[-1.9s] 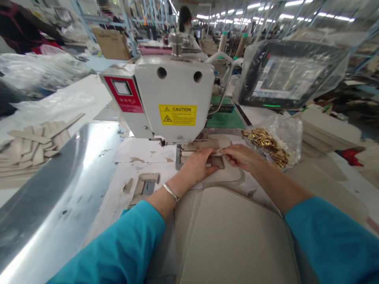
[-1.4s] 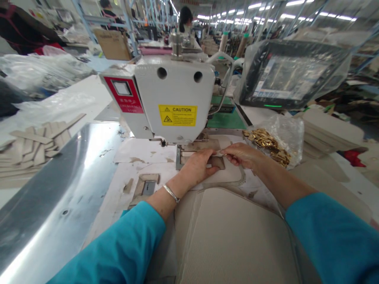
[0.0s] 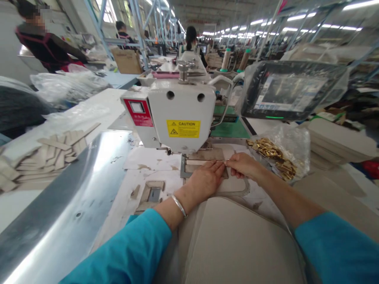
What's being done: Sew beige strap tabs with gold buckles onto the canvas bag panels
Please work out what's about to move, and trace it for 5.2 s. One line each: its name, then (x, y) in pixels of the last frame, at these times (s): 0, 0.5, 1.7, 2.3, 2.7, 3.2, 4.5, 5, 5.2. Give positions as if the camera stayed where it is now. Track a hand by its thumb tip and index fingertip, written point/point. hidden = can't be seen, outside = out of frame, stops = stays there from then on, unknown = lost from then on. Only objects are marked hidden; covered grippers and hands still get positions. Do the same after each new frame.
beige canvas bag panel: (220, 170) (215, 171) (203, 170) (176, 172) (185, 166) (206, 166) (244, 165) (302, 189) hidden
beige strap tab with gold buckle: (208, 163) (207, 163) (198, 162) (174, 162) (183, 159) (202, 159) (238, 158) (288, 178) hidden
beige canvas bag panel: (242, 245) (242, 245) (242, 245) (242, 245) (242, 245) (242, 245) (242, 245) (254, 266) (250, 273)
left hand: (224, 178)/(226, 165) (199, 178)/(198, 165) (186, 176)/(179, 165) (162, 176)/(154, 165) (170, 172)/(163, 163) (183, 178)/(181, 164) (204, 216)/(206, 200) (206, 209)/(211, 205) (207, 212)/(210, 212)
right hand: (225, 162)/(230, 167) (224, 163)/(229, 166) (216, 163)/(218, 166) (192, 163)/(193, 165) (200, 159)/(200, 161) (218, 160)/(219, 160) (254, 153)/(259, 153) (333, 182)/(340, 183) unknown

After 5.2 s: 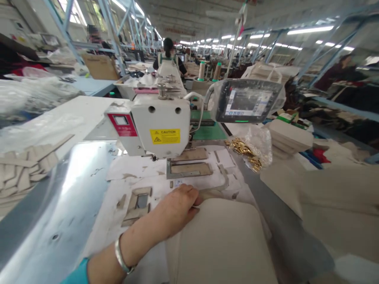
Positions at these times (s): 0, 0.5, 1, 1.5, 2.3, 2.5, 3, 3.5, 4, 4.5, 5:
beige canvas bag panel: (224, 245) (218, 239) (238, 177) (197, 173) (195, 169) stops
beige strap tab: outside outside outside outside (127, 168) hidden hidden hidden hidden hidden hidden
left hand: (192, 209)/(195, 208) (192, 202)/(195, 199) (191, 201)/(201, 194) (175, 212)/(182, 197) (171, 209)/(180, 191) (169, 208)/(180, 190) (171, 204)/(182, 191) stops

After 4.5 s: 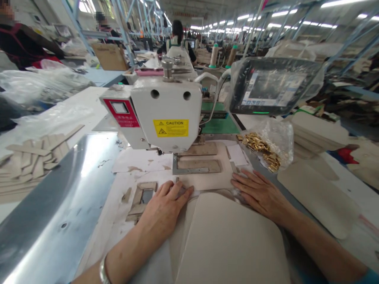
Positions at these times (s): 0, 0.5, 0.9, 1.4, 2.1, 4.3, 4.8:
left hand: (177, 202)/(193, 188) (177, 200)/(192, 190) (179, 201)/(189, 192) (176, 200)/(184, 190) (172, 200)/(183, 190) outside unknown

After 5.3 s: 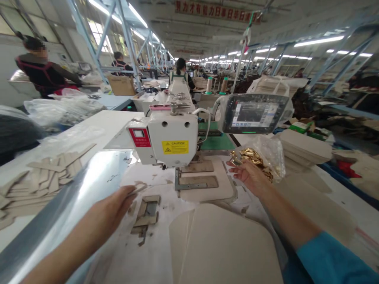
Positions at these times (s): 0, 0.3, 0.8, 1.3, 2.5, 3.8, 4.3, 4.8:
beige strap tab: (137, 190) (207, 184) (209, 183) hidden hidden (207, 173) stops
gold buckle: (232, 164) (218, 176) (216, 185) (214, 188) hidden (219, 172) stops
left hand: (130, 194)/(131, 192) (201, 192)/(201, 192) (204, 192)/(206, 192) (210, 191)/(210, 190) unknown
right hand: (236, 165)/(238, 164) (219, 180)/(224, 178) (215, 190)/(217, 189) (218, 192)/(207, 181) unknown

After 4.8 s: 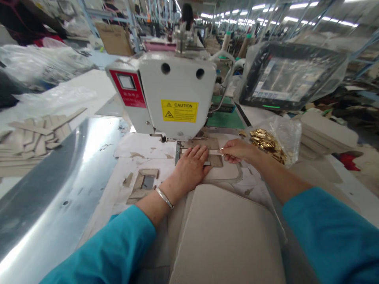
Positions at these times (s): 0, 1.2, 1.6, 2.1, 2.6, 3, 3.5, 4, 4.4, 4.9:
beige canvas bag panel: (214, 159) (209, 160) (208, 160) (189, 159) (171, 156) (187, 156) (205, 156) (211, 156) (211, 158) (255, 162)
beige canvas bag panel: (230, 237) (230, 237) (230, 237) (230, 237) (230, 237) (230, 237) (230, 237) (230, 237) (233, 239) (234, 257)
beige strap tab: (212, 152) (203, 152) (201, 152) (184, 151) (167, 147) (183, 148) (201, 149) (203, 148) (203, 149) (253, 159)
gold buckle: (223, 151) (222, 153) (221, 153) (204, 151) (186, 148) (202, 149) (220, 150) (223, 150) (224, 150) (275, 163)
left hand: (210, 166)/(210, 151) (193, 167)/(192, 159) (189, 164)/(182, 155) (172, 163)/(161, 157) (154, 161)/(145, 153) (167, 160)/(161, 152) (174, 164)/(175, 156) (210, 199)/(209, 183) (210, 199)/(207, 190) (212, 205)/(219, 209)
right hand: (215, 153)/(223, 153) (220, 152)/(223, 154) (219, 153)/(222, 153) (202, 152)/(204, 153) (186, 149)/(187, 151) (200, 148)/(202, 149) (218, 149)/(220, 150) (220, 148)/(222, 149) (221, 150)/(224, 151) (277, 160)/(278, 162)

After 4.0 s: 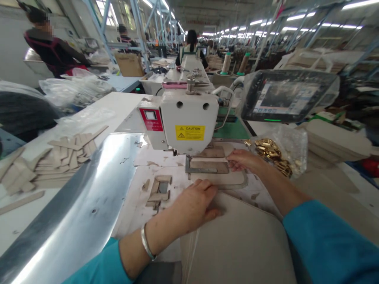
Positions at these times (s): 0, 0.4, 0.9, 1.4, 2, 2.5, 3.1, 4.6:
beige canvas bag panel: (218, 166) (219, 169) (261, 173) hidden hidden hidden hidden hidden
beige canvas bag panel: (240, 241) (241, 244) (242, 256) (245, 261) (254, 173) (217, 171) stops
beige strap tab: (210, 159) (211, 160) (259, 170) hidden hidden hidden hidden hidden
gold buckle: (230, 161) (230, 161) (281, 174) hidden hidden hidden hidden hidden
left hand: (219, 209)/(217, 193) (219, 209)/(216, 200) (221, 215)/(228, 218) (218, 216)/(220, 216) (230, 230)/(237, 223) (201, 207)/(207, 192) (199, 206)/(205, 191) (196, 200)/(206, 194)
right hand: (226, 159)/(228, 160) (228, 161)/(230, 162) (283, 171)/(284, 172) (277, 236)/(273, 216) (265, 154)/(265, 153) (225, 147)/(225, 147) (230, 151)/(229, 142) (250, 197)/(241, 188)

